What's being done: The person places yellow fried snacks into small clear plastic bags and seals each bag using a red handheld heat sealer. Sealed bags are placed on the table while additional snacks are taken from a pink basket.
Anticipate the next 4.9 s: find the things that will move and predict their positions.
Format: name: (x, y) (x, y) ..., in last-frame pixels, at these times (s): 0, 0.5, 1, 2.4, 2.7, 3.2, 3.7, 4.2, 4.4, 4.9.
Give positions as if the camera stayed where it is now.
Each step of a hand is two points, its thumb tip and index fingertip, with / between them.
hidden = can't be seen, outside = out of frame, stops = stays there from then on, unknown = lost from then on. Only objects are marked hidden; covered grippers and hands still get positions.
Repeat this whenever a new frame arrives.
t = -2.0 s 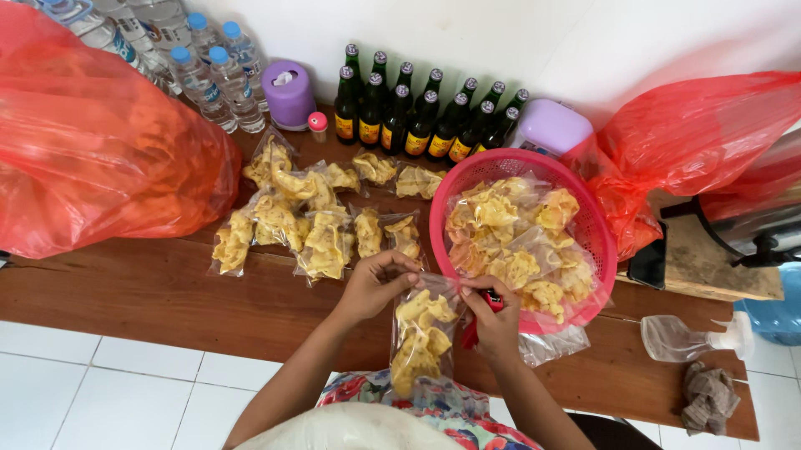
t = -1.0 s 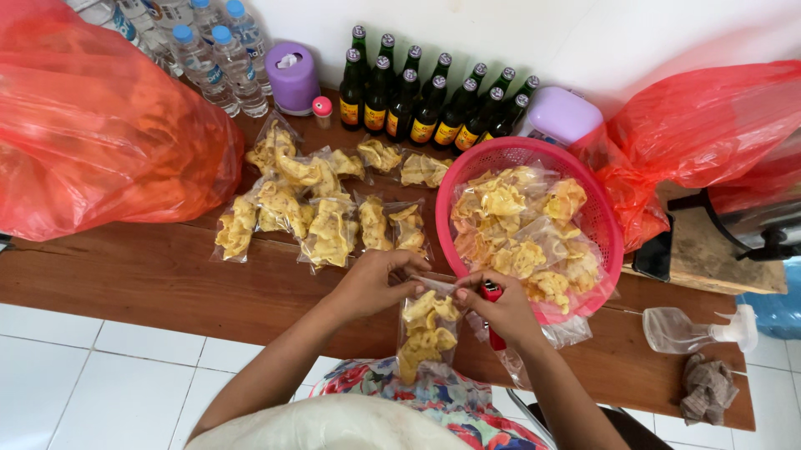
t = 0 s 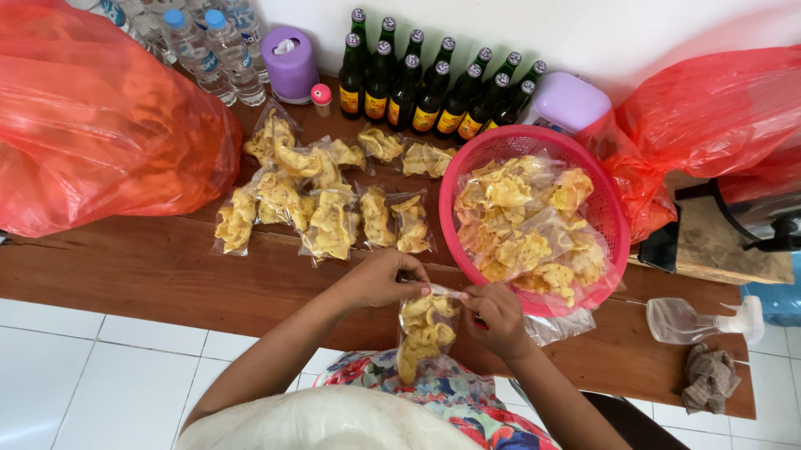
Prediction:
red handheld stapler: (479, 319) (483, 285) (483, 281) (501, 273) (500, 274) (486, 272) (478, 277) (573, 248) (553, 223) (519, 231)
clear bag of yellow snacks: (425, 334) (449, 287) (450, 306) (452, 299) (439, 320) (446, 293) (443, 313) (373, 229) (319, 199) (319, 199)
clear bag of yellow snacks: (507, 190) (507, 190) (507, 190) (507, 190) (507, 190) (507, 190) (507, 190) (507, 190) (515, 193) (446, 266)
left hand: (427, 293)/(423, 285) (445, 292)/(439, 288) (444, 300)/(453, 280) (431, 293)/(437, 281) (431, 297)/(438, 295) (443, 291)/(440, 276) (445, 293)/(433, 281) (358, 223)/(352, 203) (401, 230)/(397, 202) (487, 224)/(488, 180)
right hand: (464, 299)/(467, 299) (501, 265)/(494, 263) (506, 239)/(490, 258) (533, 220)/(514, 251) (527, 219)/(513, 252) (513, 229)/(499, 249) (507, 227)/(490, 256) (576, 197)/(577, 210) (539, 188)/(548, 181) (503, 230)/(503, 220)

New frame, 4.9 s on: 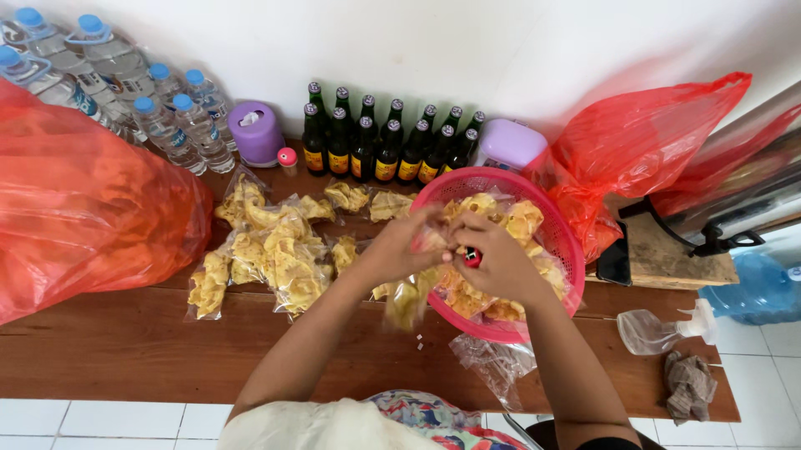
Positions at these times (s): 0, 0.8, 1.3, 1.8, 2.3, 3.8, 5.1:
red handheld stapler: (472, 257) (458, 325) (460, 329) (448, 324) (449, 352) (446, 311) (451, 307)
clear bag of yellow snacks: (409, 297) (406, 345) (399, 350) (397, 354) (403, 378) (417, 339) (411, 337)
left hand: (443, 254)/(439, 216) (383, 290)/(393, 280) (390, 304)/(388, 301) (390, 317)/(389, 310) (386, 332)/(390, 332) (413, 332)/(416, 317) (401, 334)/(406, 329)
right hand: (457, 258)/(456, 249) (442, 298)/(437, 293) (431, 309)/(430, 296) (427, 319)/(430, 317) (437, 339)/(431, 332) (457, 279)/(456, 294) (459, 266)/(456, 284)

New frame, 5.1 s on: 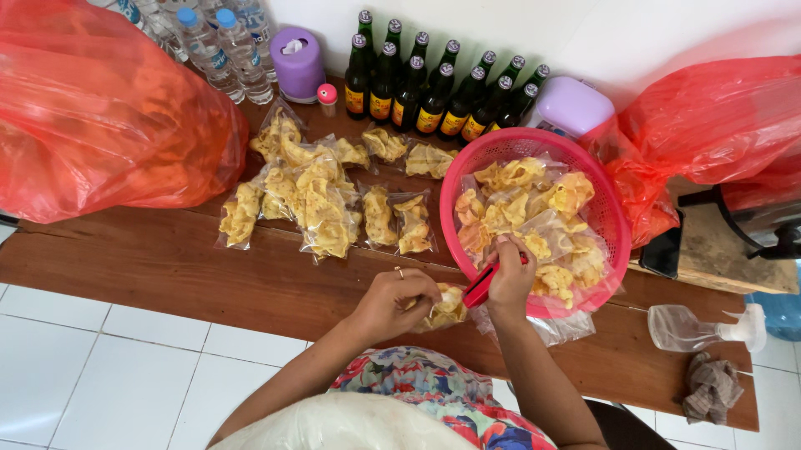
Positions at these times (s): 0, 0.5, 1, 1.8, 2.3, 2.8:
red handheld stapler: (486, 281) (489, 277) (481, 282) (504, 285) (476, 290) (476, 291)
clear bag of yellow snacks: (442, 306) (443, 296) (453, 301) (428, 327) (429, 329) (434, 323)
left hand: (430, 301)/(437, 297) (436, 290)/(437, 274) (448, 300)/(448, 278) (438, 295)/(438, 285) (444, 306)/(443, 297) (445, 307)/(441, 304)
right hand: (502, 239)/(494, 258) (511, 241)/(501, 249) (500, 238)/(487, 251) (534, 245)/(519, 258) (493, 250)/(485, 261) (494, 247)/(484, 268)

